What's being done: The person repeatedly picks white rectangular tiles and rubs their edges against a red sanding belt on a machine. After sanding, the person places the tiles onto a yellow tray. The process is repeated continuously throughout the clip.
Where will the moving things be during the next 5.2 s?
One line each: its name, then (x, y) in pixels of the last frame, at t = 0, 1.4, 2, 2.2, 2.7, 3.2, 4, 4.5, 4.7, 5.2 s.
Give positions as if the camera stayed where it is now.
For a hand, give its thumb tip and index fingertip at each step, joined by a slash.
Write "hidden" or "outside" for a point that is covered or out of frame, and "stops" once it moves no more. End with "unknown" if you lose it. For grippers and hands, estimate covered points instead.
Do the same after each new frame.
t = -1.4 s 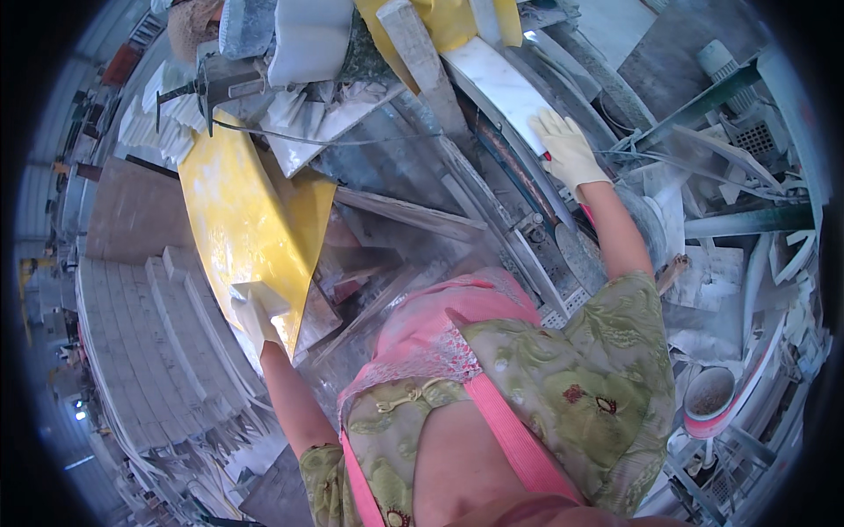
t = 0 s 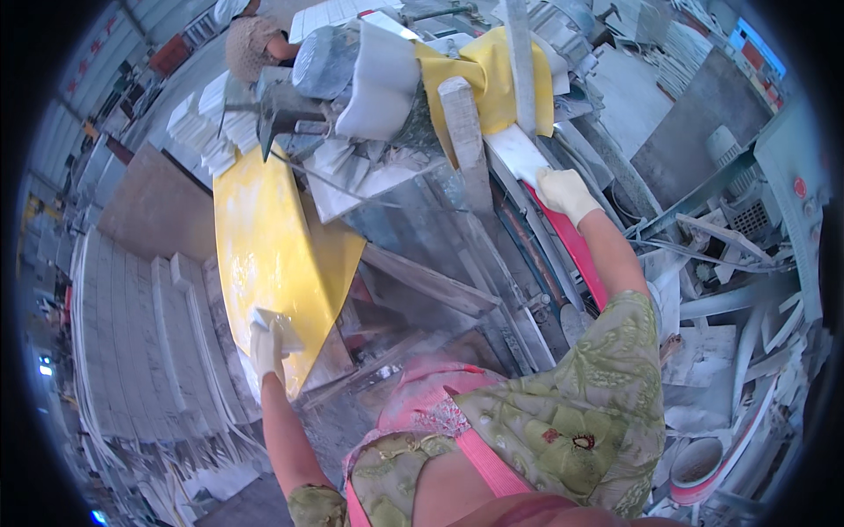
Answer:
stack of white tiles: (276, 332) (273, 316) (266, 328) (263, 329) (268, 325) (267, 317) (265, 316) (269, 315) (274, 315) (276, 307)
pair of white rectangular tiles: hidden (516, 163) (529, 161) (525, 165) (541, 187) (566, 233) (557, 219) (549, 212) (534, 181) (267, 295)
left hand: (274, 322)/(266, 321) (269, 305)/(254, 310) (260, 319)/(245, 323) (260, 321)/(244, 324) (261, 316)/(245, 318) (260, 305)/(252, 302) (260, 304)/(251, 303) (263, 303)/(248, 309) (270, 299)/(253, 309) (267, 292)/(263, 307)
right hand: (542, 185)/(548, 181) (397, 252)/(394, 242) (491, 150)/(511, 133) (489, 152)/(510, 130) (514, 180)/(533, 155) (579, 252)/(579, 222) (571, 243)/(560, 209) (558, 216)/(557, 189) (531, 197)/(541, 186) (270, 294)/(285, 286)

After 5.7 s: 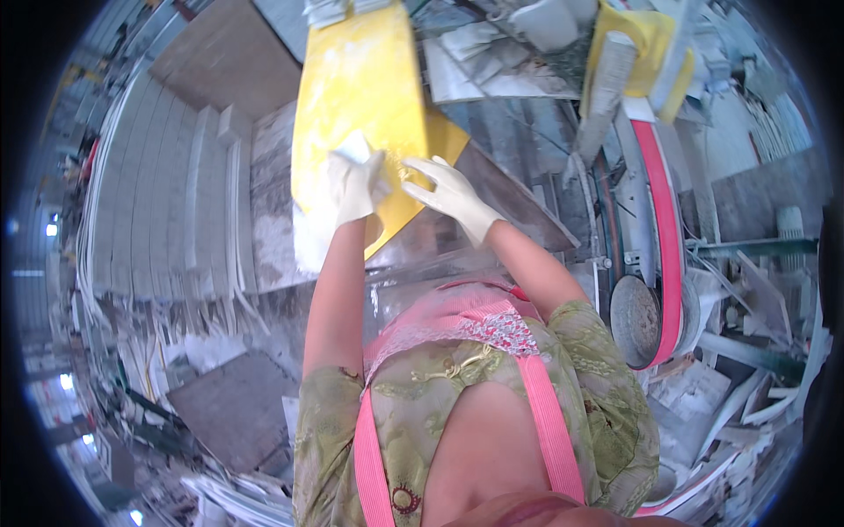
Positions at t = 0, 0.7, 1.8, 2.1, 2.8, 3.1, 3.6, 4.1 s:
white rectangular tile: (638, 109) (655, 163) (667, 204) (663, 200) (393, 152) (367, 154) hidden hidden
left hand: (380, 148)/(357, 150) (356, 159)/(320, 160) (363, 152)/(335, 155) (363, 152)/(339, 157) (370, 144)/(348, 158) (362, 143)/(342, 157) (367, 156)/(336, 156) (369, 154)/(340, 159)
right hand: (407, 186)/(411, 161) (630, 131)/(646, 130) (647, 224)/(660, 201) (652, 211)/(657, 189) (398, 147)/(401, 149) (373, 174)/(380, 156) (568, 170)/(569, 160) (610, 218)/(617, 223)

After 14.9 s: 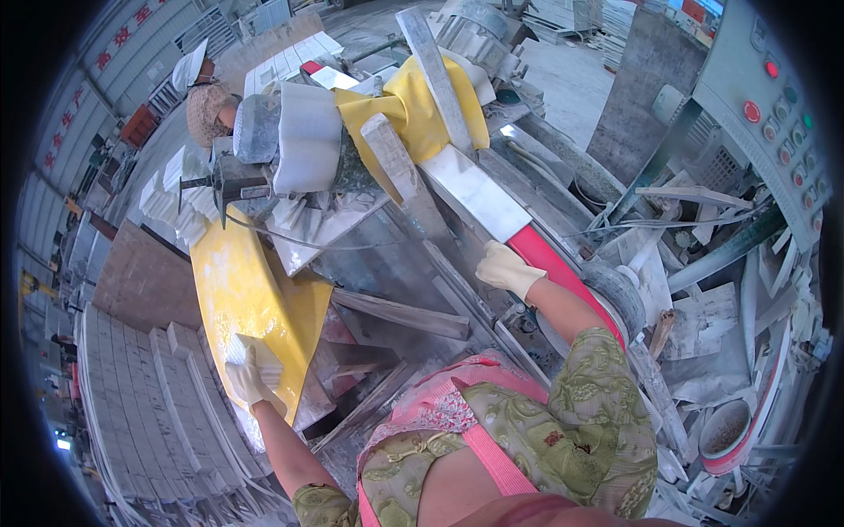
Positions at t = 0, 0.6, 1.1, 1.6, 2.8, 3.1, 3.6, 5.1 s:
white rectangular tile: (498, 216) (498, 216) (498, 216) (483, 238) (447, 225) (427, 224) (210, 398) hidden
pair of white rectangular tiles: hidden hidden hidden hidden hidden hidden (419, 208) (462, 180)
left hand: (249, 347)/(234, 358) (247, 346)/(240, 358) (249, 347)/(241, 355) (249, 345)/(240, 357) (262, 338)/(247, 355) (263, 337)/(247, 354) (261, 334)/(246, 353) (260, 358)/(228, 368)
right hand: (488, 275)/(492, 275) (489, 275)/(494, 276) (486, 277)/(493, 276) (534, 254)/(521, 221) (499, 206)/(478, 180) (486, 192)/(476, 170) (277, 316)/(284, 309) (448, 184)/(468, 162)

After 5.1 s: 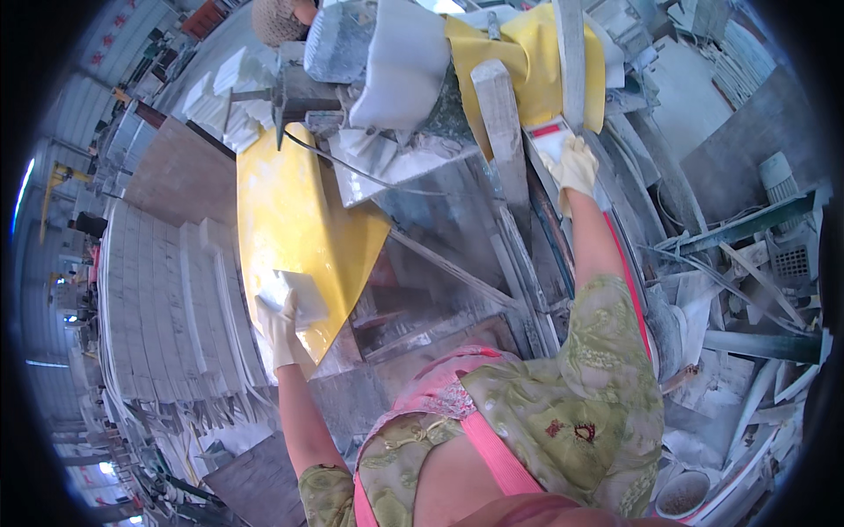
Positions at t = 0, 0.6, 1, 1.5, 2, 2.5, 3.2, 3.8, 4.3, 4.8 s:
pair of white rectangular tiles: (570, 167) (598, 250) (599, 254) (593, 235) (584, 216) (271, 322) (285, 304) hidden hidden hidden
left hand: (294, 291)/(257, 292) (302, 282)/(261, 287) (298, 279)/(259, 285) (294, 281)/(256, 286) (304, 281)/(266, 289) (308, 278)/(279, 285) (292, 289)/(267, 286) (299, 303)/(271, 282) (314, 278)/(272, 288) (284, 292)/(286, 290)
right hand: (543, 154)/(572, 139) (599, 267)/(602, 225) (609, 268)/(610, 237) (598, 247)/(599, 209) (589, 217)/(600, 200) (332, 275)/(334, 252) (320, 311)/(319, 262) (317, 310)/(315, 266) (323, 309)/(313, 269) (331, 270)/(331, 252)

